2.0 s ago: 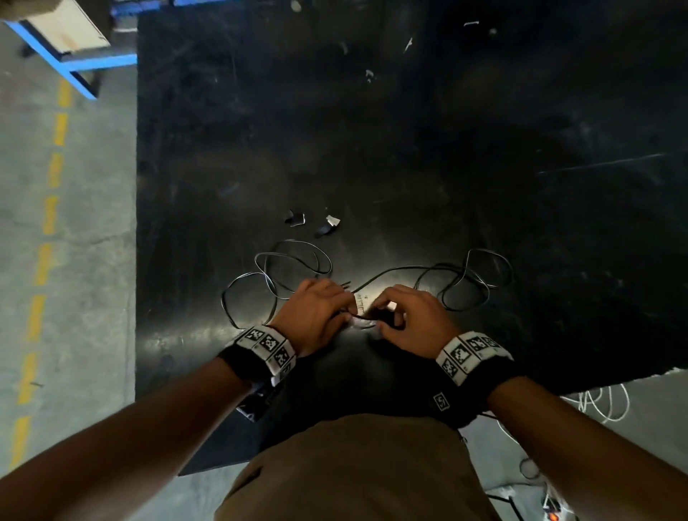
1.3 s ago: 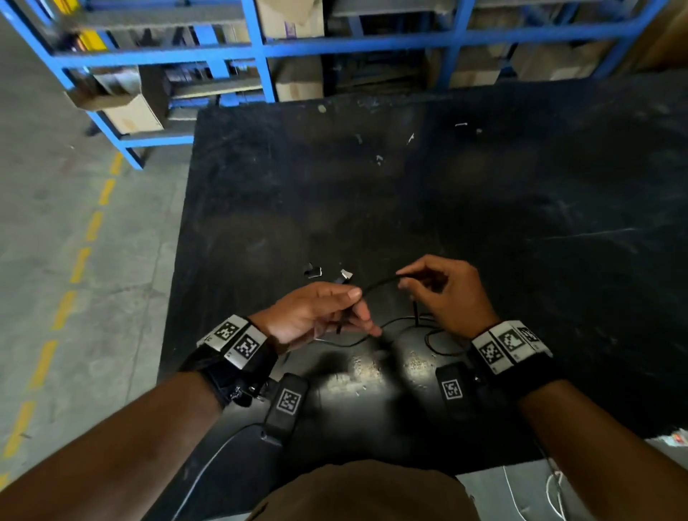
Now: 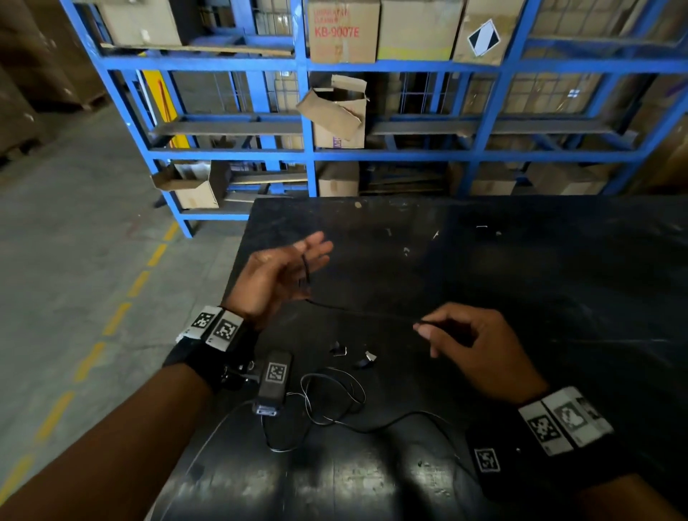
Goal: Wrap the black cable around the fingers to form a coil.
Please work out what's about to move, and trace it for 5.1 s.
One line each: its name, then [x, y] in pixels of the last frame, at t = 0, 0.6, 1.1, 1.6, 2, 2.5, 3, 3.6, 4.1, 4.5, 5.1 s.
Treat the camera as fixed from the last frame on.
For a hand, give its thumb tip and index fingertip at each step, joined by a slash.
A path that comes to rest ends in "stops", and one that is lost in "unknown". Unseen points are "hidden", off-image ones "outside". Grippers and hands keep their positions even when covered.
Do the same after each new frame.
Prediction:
black cable: [360, 371] [376, 349] [348, 289] [338, 290] [351, 318] [338, 291] [308, 276] [338, 292] [319, 258] [318, 264] [323, 280]
left hand: [304, 249]/[327, 239] [369, 322]/[388, 336] [290, 206]/[323, 190] [312, 234]/[329, 226] [347, 287]/[372, 299] [330, 251]/[363, 243] [304, 221]/[319, 228] [330, 268]/[360, 270] [299, 212]/[329, 210] [308, 244]/[325, 262] [308, 247]/[342, 248]
right hand: [421, 328]/[419, 331] [394, 253]/[388, 251] [375, 318]/[359, 306] [378, 291]/[381, 303] [364, 255]/[363, 256] [363, 277]/[349, 277] [355, 311]/[351, 318] [359, 235]/[353, 237] [337, 309]/[320, 304] [342, 280]/[343, 289] [344, 250]/[330, 252]

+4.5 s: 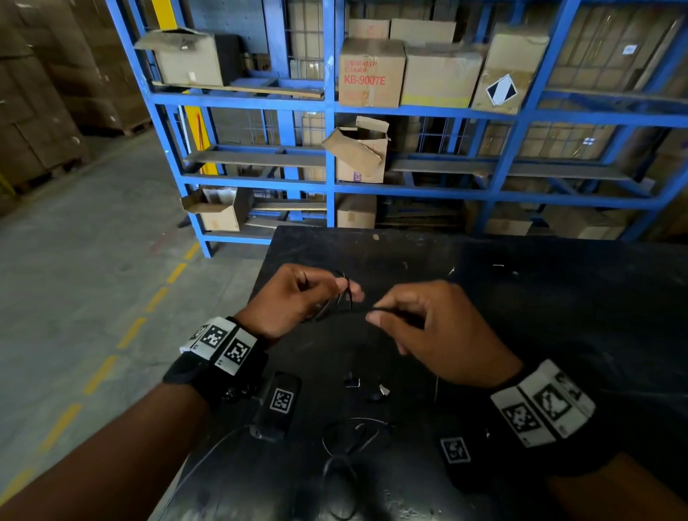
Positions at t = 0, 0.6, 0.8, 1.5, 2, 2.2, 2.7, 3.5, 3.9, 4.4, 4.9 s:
black cable: [346, 295] [349, 311] [345, 293] [321, 276] [343, 309] [355, 318] [346, 298] [334, 301] [348, 319] [348, 291] [324, 260]
left hand: [340, 277]/[354, 295] [343, 280]/[373, 283] [338, 262]/[366, 261] [318, 241]/[340, 239] [341, 289]/[363, 293] [353, 294]/[380, 300] [344, 264]/[382, 264] [335, 279]/[355, 285] [348, 291]/[380, 293] [348, 258]/[388, 251] [316, 234]/[344, 224]
right hand: [372, 313]/[373, 322] [373, 285]/[361, 286] [368, 302]/[350, 306] [350, 342]/[342, 344] [391, 259]/[391, 265] [389, 253]/[388, 255] [376, 286]/[359, 298] [383, 284]/[380, 294] [389, 261]/[379, 257] [391, 274]/[374, 262] [350, 335]/[340, 338]

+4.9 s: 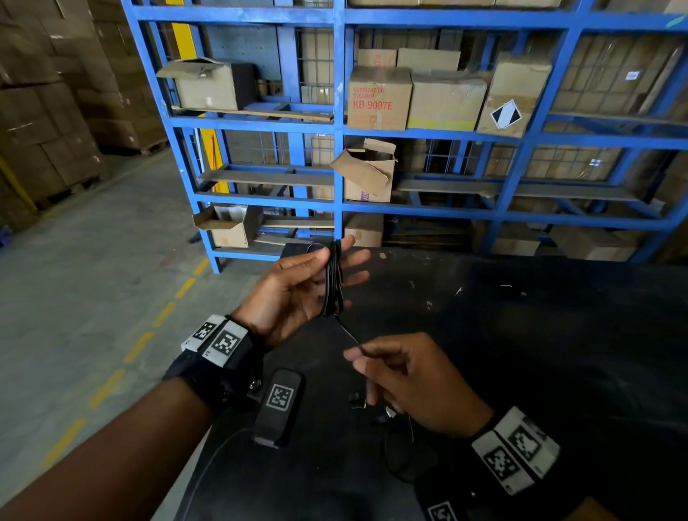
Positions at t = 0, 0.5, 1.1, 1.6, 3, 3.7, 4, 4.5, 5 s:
black cable: [333, 281] [354, 336] [337, 279] [350, 330] [354, 348] [341, 292] [353, 331] [358, 365] [360, 350]
left hand: [325, 257]/[353, 247] [352, 314]/[377, 318] [327, 246]/[368, 241] [349, 311]/[371, 316] [352, 320]/[385, 330] [341, 279]/[360, 274] [357, 320]/[372, 340] [363, 341]/[389, 367] [342, 310]/[369, 328]
right hand: [358, 357]/[347, 359] [393, 286]/[390, 287] [365, 354]/[347, 350] [383, 320]/[380, 324] [392, 273]/[385, 267] [366, 366]/[354, 361] [390, 334]/[377, 333] [390, 325]/[388, 322] [377, 346]/[375, 319]

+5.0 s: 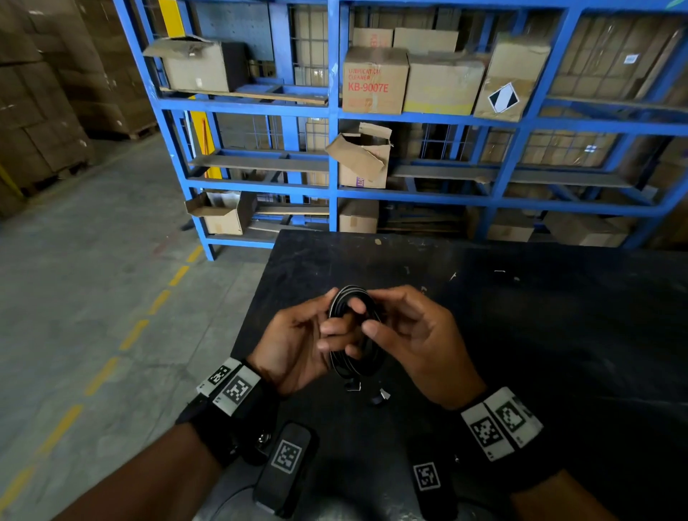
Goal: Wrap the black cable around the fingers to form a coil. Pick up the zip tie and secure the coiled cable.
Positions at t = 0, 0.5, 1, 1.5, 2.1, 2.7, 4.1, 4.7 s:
black cable: [355, 331] [366, 335] [355, 379] [356, 458] [320, 416] [305, 395] [326, 332] [340, 321]
short black tie strap: [353, 386] [353, 386] [353, 386] [353, 386] [353, 386] [343, 381] [317, 314] [336, 299]
left hand: [337, 291]/[364, 309] [337, 306]/[343, 330] [337, 345]/[334, 375] [352, 424]/[351, 435] [310, 394]/[302, 398] [292, 379]/[290, 383] [319, 323]/[317, 330] [331, 311]/[332, 315]
right hand: [371, 327]/[369, 300] [381, 319]/[386, 297] [369, 363]/[371, 348] [360, 441]/[361, 428] [358, 372]/[360, 371] [348, 372]/[344, 374] [330, 336]/[318, 333] [344, 324]/[339, 320]

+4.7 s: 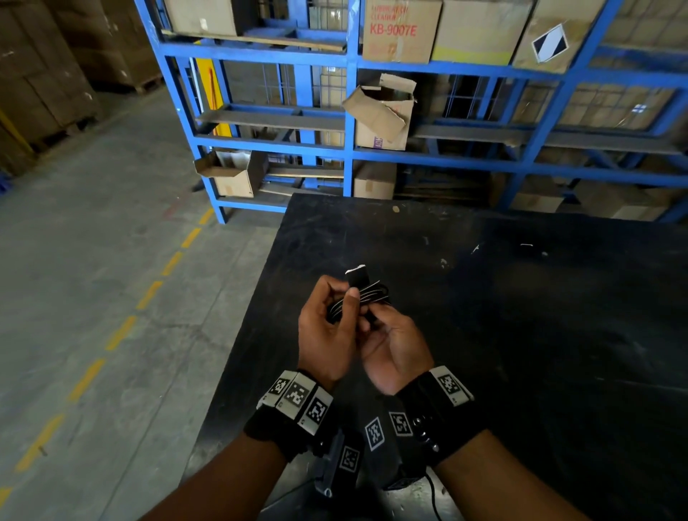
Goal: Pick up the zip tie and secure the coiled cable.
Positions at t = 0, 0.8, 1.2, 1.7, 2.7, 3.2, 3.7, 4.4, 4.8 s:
black cable: [361, 301] [350, 309] [362, 333] [372, 346] [374, 359] [377, 358] [371, 381] [357, 408] [350, 395]
short black tie strap: [357, 277] [355, 282] [373, 301] [382, 312] [338, 351] [353, 382] [367, 412] [364, 438] [365, 417]
left hand: [351, 290]/[352, 295] [344, 287]/[347, 293] [362, 306]/[363, 314] [370, 314]/[368, 328] [340, 315]/[356, 320] [370, 329]/[369, 340] [362, 349]/[364, 354] [357, 388]/[350, 395] [340, 378]/[338, 384]
right hand: [365, 305]/[359, 300] [362, 317]/[360, 302] [377, 313]/[380, 310] [380, 322]/[390, 303] [387, 347]/[387, 332] [383, 351]/[396, 321] [381, 375]/[385, 363] [386, 382]/[386, 379] [386, 361]/[408, 364]

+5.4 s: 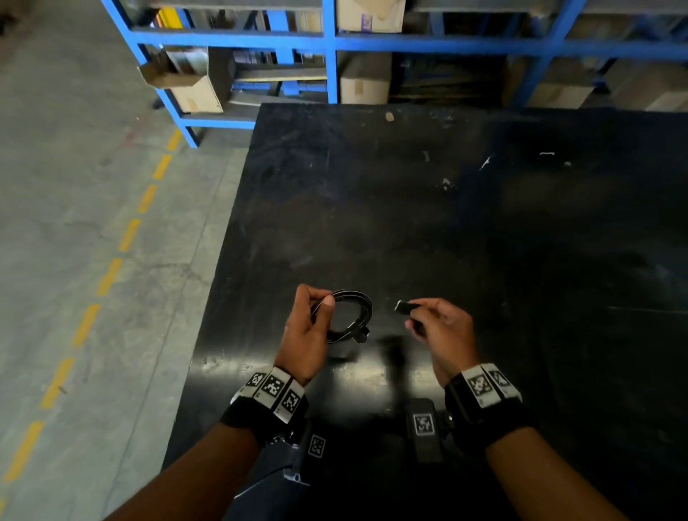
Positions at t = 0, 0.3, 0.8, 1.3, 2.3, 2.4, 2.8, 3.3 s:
black cable: [343, 315] [360, 295] [373, 291] [386, 293] [376, 343] [378, 347] [375, 361] [388, 318]
short black tie strap: [361, 335] hidden hidden hidden [384, 374] [379, 379] [372, 394] [356, 346]
short black tie strap: [409, 313] [363, 315] [363, 272] [373, 269] [386, 305] [385, 314] [385, 335] [429, 310]
left hand: [330, 296]/[330, 302] [344, 288]/[339, 285] [351, 294]/[352, 296] [360, 297]/[369, 287] [365, 307]/[375, 319] [369, 316]/[375, 326] [371, 334]/[377, 340] [357, 355]/[351, 331]
right hand: [412, 313]/[408, 306] [371, 320]/[378, 317] [369, 299]/[371, 283] [382, 301]/[382, 281] [394, 322]/[396, 321] [396, 325]/[402, 322] [391, 342]/[400, 327] [424, 315]/[438, 302]

